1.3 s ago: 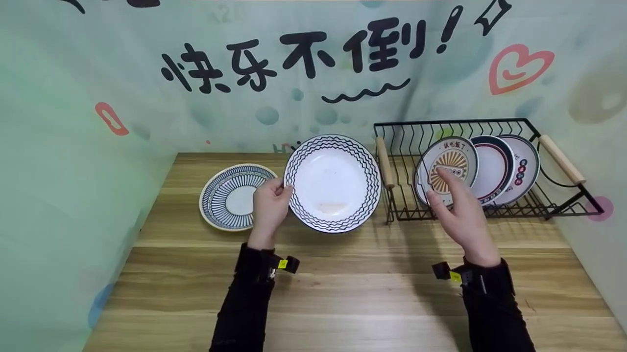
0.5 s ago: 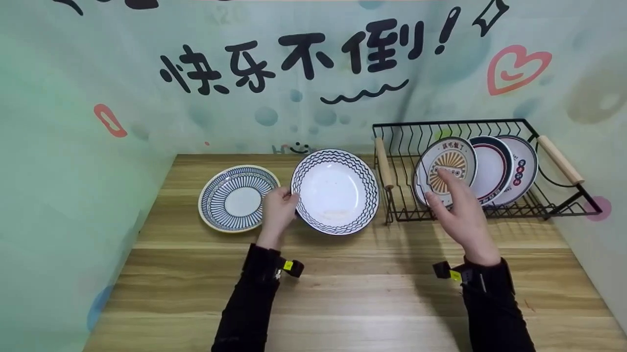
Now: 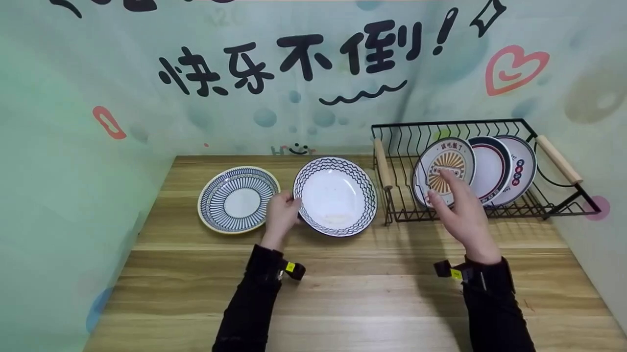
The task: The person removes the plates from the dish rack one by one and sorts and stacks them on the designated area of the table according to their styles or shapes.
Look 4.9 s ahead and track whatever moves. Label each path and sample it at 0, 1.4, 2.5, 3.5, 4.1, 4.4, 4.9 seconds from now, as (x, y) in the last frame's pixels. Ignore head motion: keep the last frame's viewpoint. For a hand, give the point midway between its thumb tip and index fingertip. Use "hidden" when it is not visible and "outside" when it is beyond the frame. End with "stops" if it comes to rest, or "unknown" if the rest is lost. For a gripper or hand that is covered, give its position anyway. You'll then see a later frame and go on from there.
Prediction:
left hand: (299, 194) (305, 199) (296, 179) (299, 180) (302, 196) (302, 200) (302, 202)
right hand: (434, 173) (439, 172) (465, 169) (471, 169) (472, 169) (468, 170) (456, 172)

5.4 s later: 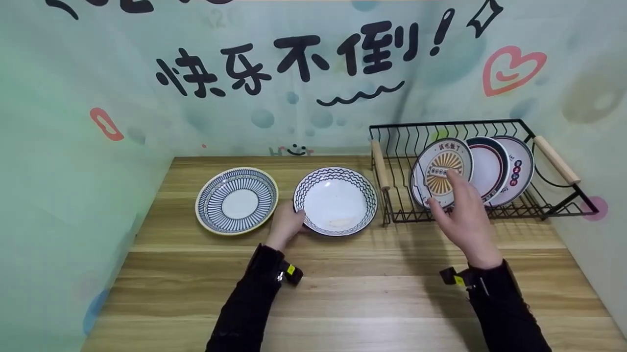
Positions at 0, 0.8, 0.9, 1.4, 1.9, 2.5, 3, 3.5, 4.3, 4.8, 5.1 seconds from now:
white deep plate with black wavy rim: (335, 200) (308, 187) (300, 184) (267, 183) (251, 187) (234, 196) stops
left hand: (300, 205) (270, 190) (262, 189) (230, 191) (216, 198) (199, 207) (199, 209) (199, 209) (199, 215) stops
right hand: (437, 178) (430, 186) (432, 186) (444, 186) (461, 182) (476, 176) (479, 172) (481, 167) stops

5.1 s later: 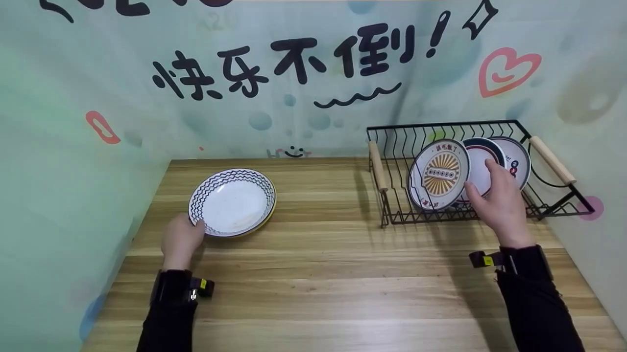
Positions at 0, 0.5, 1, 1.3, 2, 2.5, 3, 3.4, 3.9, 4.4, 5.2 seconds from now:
white plate with orange sunburst and red characters: (439, 174) (439, 174) (439, 174) (439, 174) (439, 174) (439, 174) (439, 174) (440, 174) (440, 174) (443, 173) (454, 170)
left hand: (196, 220) (190, 201) (204, 192) (213, 189) (243, 196) (253, 198) (263, 200) (273, 202) (287, 202) (301, 202) (315, 196)
right hand: (476, 165) (474, 161) (473, 158) (472, 159) (468, 160) (467, 161) (463, 164) (462, 173) (462, 176) (468, 174) (483, 168)

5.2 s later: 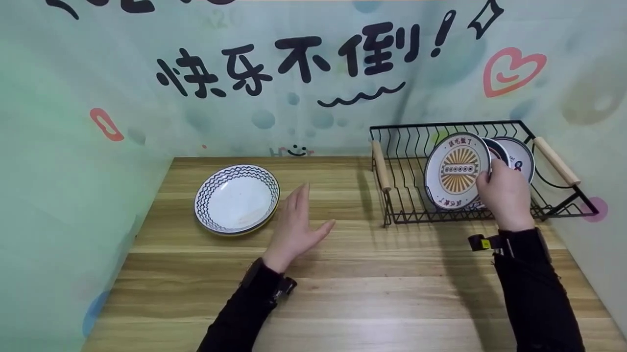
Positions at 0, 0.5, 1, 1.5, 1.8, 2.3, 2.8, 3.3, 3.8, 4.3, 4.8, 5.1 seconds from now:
white plate with orange sunburst and red characters: (458, 170) (458, 161) (449, 155) (439, 156) (425, 162) (410, 168) (399, 173) (391, 178) (384, 184) (377, 188) (374, 190) (372, 191)
left hand: (318, 195) (322, 193) (328, 189) (333, 185) (332, 184) (330, 182) (329, 182) (329, 182) (329, 183) (332, 189) (330, 194) (328, 193)
right hand: (487, 168) (496, 163) (489, 160) (479, 155) (463, 163) (447, 168) (437, 171) (428, 173) (422, 178) (416, 183) (411, 182) (409, 183)

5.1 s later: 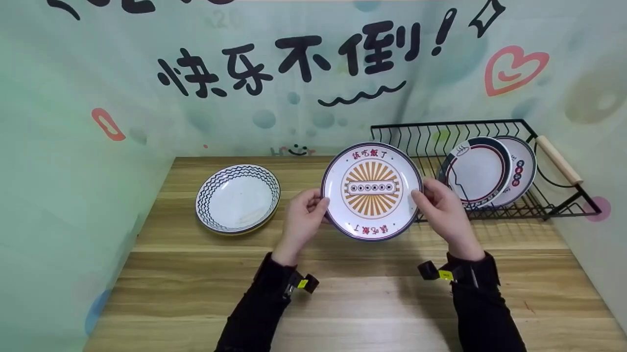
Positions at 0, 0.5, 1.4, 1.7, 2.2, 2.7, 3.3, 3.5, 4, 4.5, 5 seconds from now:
white plate with orange sunburst and red characters: (372, 191) (365, 187) (344, 176) (337, 174) (332, 177) (332, 182) (333, 187) (333, 189) (334, 194) (333, 198) (332, 201)
left hand: (328, 192) (322, 189) (303, 181) (298, 179) (295, 181) (297, 183) (299, 187) (300, 189) (302, 193) (302, 195) (302, 199)
right hand: (409, 182) (412, 175) (419, 170) (420, 169) (422, 167) (423, 168) (425, 168) (426, 168) (426, 169) (429, 168) (436, 167)

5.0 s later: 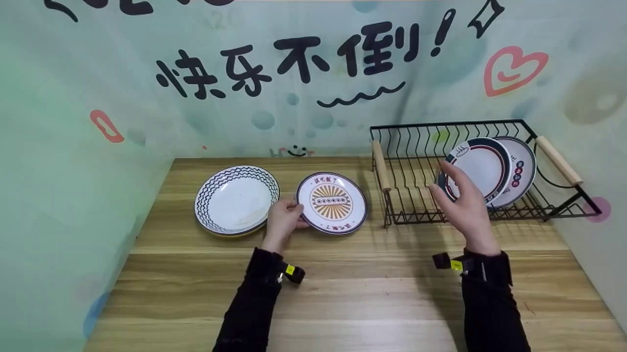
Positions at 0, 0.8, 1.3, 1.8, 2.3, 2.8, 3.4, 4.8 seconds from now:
left hand: (302, 200) (303, 204) (304, 205) (299, 193) (300, 187) (305, 186) (312, 186) (328, 193)

